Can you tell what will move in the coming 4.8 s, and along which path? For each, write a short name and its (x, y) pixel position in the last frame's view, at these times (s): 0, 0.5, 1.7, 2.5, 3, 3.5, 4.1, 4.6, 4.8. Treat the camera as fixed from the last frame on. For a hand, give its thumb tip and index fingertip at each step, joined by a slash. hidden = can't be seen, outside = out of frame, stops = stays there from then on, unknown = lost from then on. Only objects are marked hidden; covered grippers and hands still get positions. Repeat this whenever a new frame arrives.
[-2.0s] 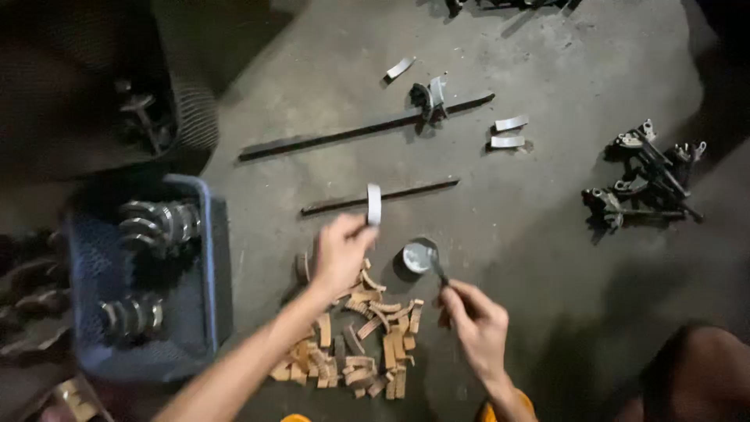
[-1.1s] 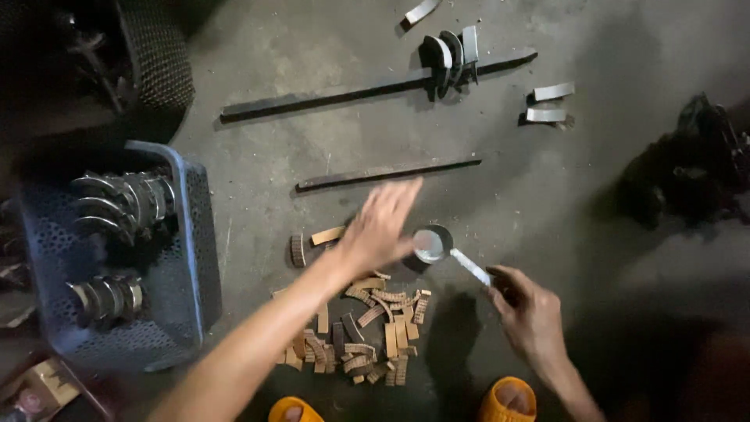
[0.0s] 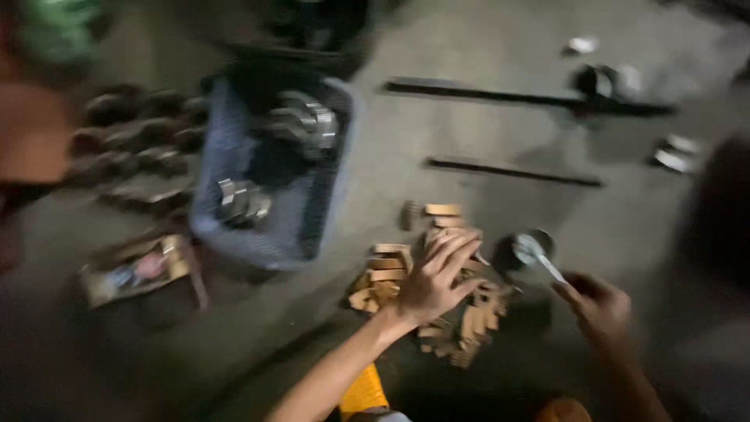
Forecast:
glue spreading knife: (550, 267) (560, 282) (561, 366) (572, 382) (574, 363) (584, 358) (611, 312) (565, 340) (559, 332)
curved metal brake shoe: hidden (261, 135) (534, 325) (536, 331) (541, 355) (548, 368) (523, 228) (586, 92) (616, 90)
left hand: (483, 278)/(480, 240) (262, 142)/(270, 144) (535, 390)/(532, 367) (535, 393)/(522, 368) (524, 400)/(522, 377) (519, 405)/(522, 387) (508, 258)/(513, 250) (585, 116)/(588, 98) (610, 114)/(614, 101)
right hand: (562, 285)/(556, 282) (568, 303)/(583, 299) (581, 395)/(567, 394) (588, 408)/(581, 394) (600, 392)/(595, 379) (603, 389)/(590, 374) (604, 335)/(618, 314) (564, 361)/(564, 346) (557, 354)/(558, 339)

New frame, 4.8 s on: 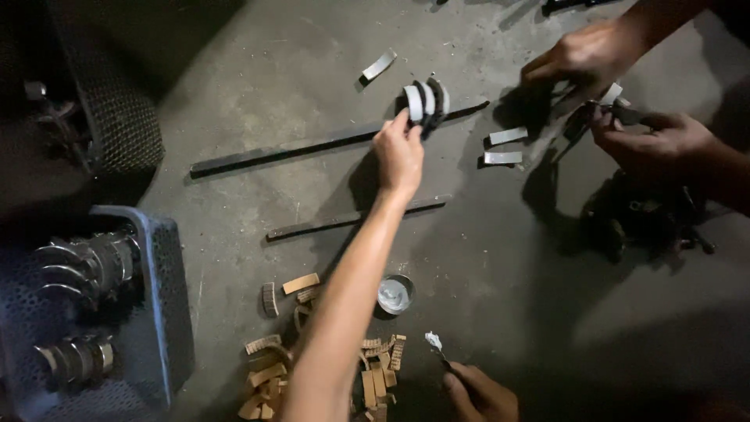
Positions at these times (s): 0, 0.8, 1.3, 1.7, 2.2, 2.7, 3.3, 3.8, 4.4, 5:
glue spreading knife: (445, 360) (422, 335) (435, 346) (391, 375) outside outside outside outside outside (457, 380)
curved metal brake shoe: (414, 104) (426, 113) stops
curved metal brake shoe: hidden hidden hidden outside outside outside outside outside outside (411, 130)
left hand: (415, 130)/(414, 117) (36, 384)/(44, 384) (103, 271)/(115, 261) outside outside outside outside outside outside (410, 144)/(405, 143)
right hand: (448, 385)/(446, 367) (435, 363)/(433, 349) (447, 365)/(449, 354) (405, 392)/(401, 377) outside outside outside outside outside (458, 408)/(457, 390)

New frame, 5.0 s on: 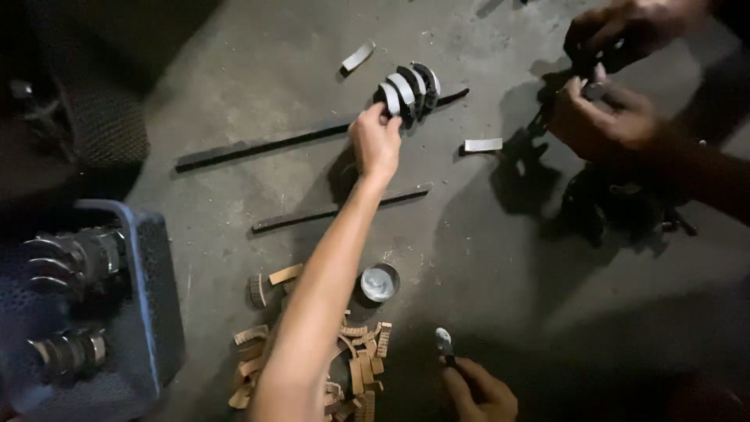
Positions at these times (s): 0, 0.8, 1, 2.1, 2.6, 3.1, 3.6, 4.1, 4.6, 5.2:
glue spreading knife: (448, 353) (436, 347) (422, 352) (341, 412) outside (405, 367) (342, 383) (347, 400) (343, 404) (413, 345)
curved metal brake shoe: (390, 100) (384, 122) stops
curved tan brake lining: hidden hidden hidden outside outside outside outside outside outside (262, 195)
left hand: (395, 121)/(390, 120) (276, 336)/(275, 331) (311, 333)/(314, 320) outside outside outside/(279, 418) outside/(298, 409) outside outside (274, 211)/(256, 199)
right hand: (449, 379)/(448, 363) (440, 375)/(443, 355) (428, 380)/(429, 359) outside outside (415, 400)/(410, 384) (351, 417)/(341, 401) outside/(353, 418) outside/(357, 413) (423, 370)/(421, 356)

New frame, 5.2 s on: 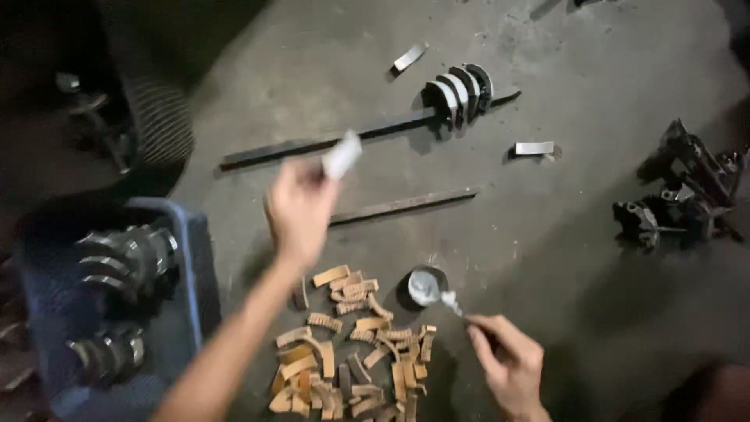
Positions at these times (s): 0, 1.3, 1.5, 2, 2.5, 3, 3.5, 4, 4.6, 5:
glue spreading knife: (461, 313) (442, 321) (434, 329) (393, 327) (405, 314) (399, 330) (412, 328) (361, 353) (393, 355) (410, 346)
curved tan brake lining: (342, 156) (397, 78) stops
curved tan brake lining: (295, 353) (296, 346) (293, 341) (355, 382) (357, 382) (337, 390) (362, 391) outside (353, 384) (352, 382)
left hand: (335, 184)/(319, 173) (306, 347)/(305, 332) (288, 337)/(296, 329) (357, 390)/(361, 387) (368, 384)/(352, 376) (359, 385)/(335, 385) (376, 388)/(351, 395) (370, 370)/(378, 351) (370, 387)/(350, 374) (366, 382)/(345, 374)
right hand: (471, 336)/(469, 322) (451, 343)/(454, 328) (442, 351)/(446, 338) (396, 351)/(388, 337) (415, 343)/(405, 332) (414, 351)/(409, 346) (421, 345)/(417, 342) (382, 387)/(373, 366) (409, 372)/(401, 370) (424, 364)/(425, 371)

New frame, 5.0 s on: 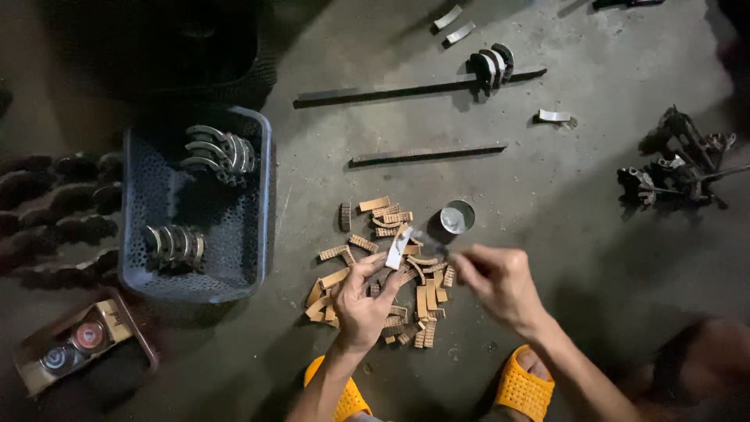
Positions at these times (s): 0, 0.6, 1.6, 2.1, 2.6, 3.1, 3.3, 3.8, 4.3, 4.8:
glue spreading knife: (441, 250) (488, 235) (479, 258) (436, 262) (425, 264) (429, 252) (419, 270) (465, 227) (416, 244) (443, 245)
curved tan brake lining: (400, 247) (418, 216) (554, 97) stops
curved tan brake lining: (356, 279) (356, 279) (356, 279) (355, 292) (374, 253) (392, 254) (398, 254) (399, 261) (412, 287) (404, 257)
left hand: (400, 275)/(384, 264) (406, 242)/(395, 233) (422, 182)/(398, 198) (355, 282)/(353, 284) (367, 270)/(357, 257) (398, 287)/(377, 282) (402, 285)/(382, 279) (396, 281)/(382, 269) (398, 283)/(392, 244) (402, 286)/(387, 271)
right hand: (451, 264)/(451, 271) (496, 252)/(485, 254) (489, 277)/(485, 266) (441, 279)/(440, 269) (438, 279)/(429, 285) (441, 267)/(434, 266) (436, 286)/(436, 288) (474, 247)/(467, 240) (423, 269)/(416, 258) (456, 260)/(445, 270)

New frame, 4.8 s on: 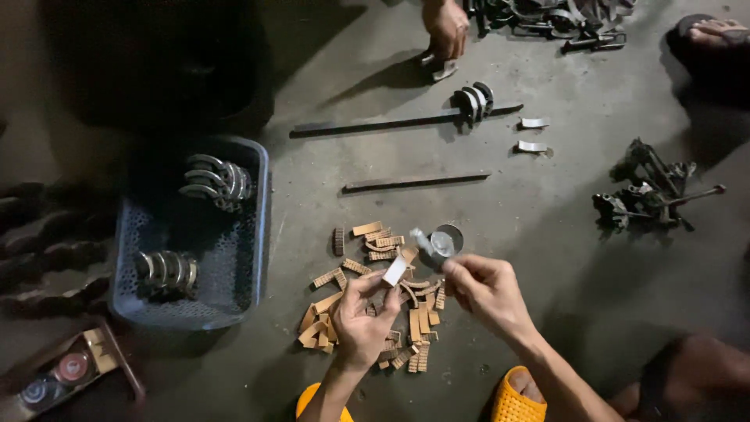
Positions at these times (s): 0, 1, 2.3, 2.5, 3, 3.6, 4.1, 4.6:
glue spreading knife: (435, 254) (433, 259) (481, 266) (471, 253) (456, 269) (460, 257) (462, 265) (469, 258)
curved tan brake lining: (400, 266) (405, 265) (434, 76) stops
curved tan brake lining: hidden hidden hidden hidden (410, 336) (410, 336) (410, 348) (395, 293)
left hand: (398, 294)/(384, 280) (402, 291)/(386, 290) (438, 283)/(425, 214) (449, 267)/(442, 222) (447, 265)/(455, 225) (408, 311)/(408, 313) (407, 342)/(408, 336) (386, 298)/(380, 281)
right hand: (448, 268)/(438, 277) (445, 270)/(438, 272) (499, 288)/(490, 262) (489, 255)/(490, 265) (466, 278)/(464, 280) (465, 269)/(470, 263) (469, 274)/(473, 263) (474, 276)/(476, 266)

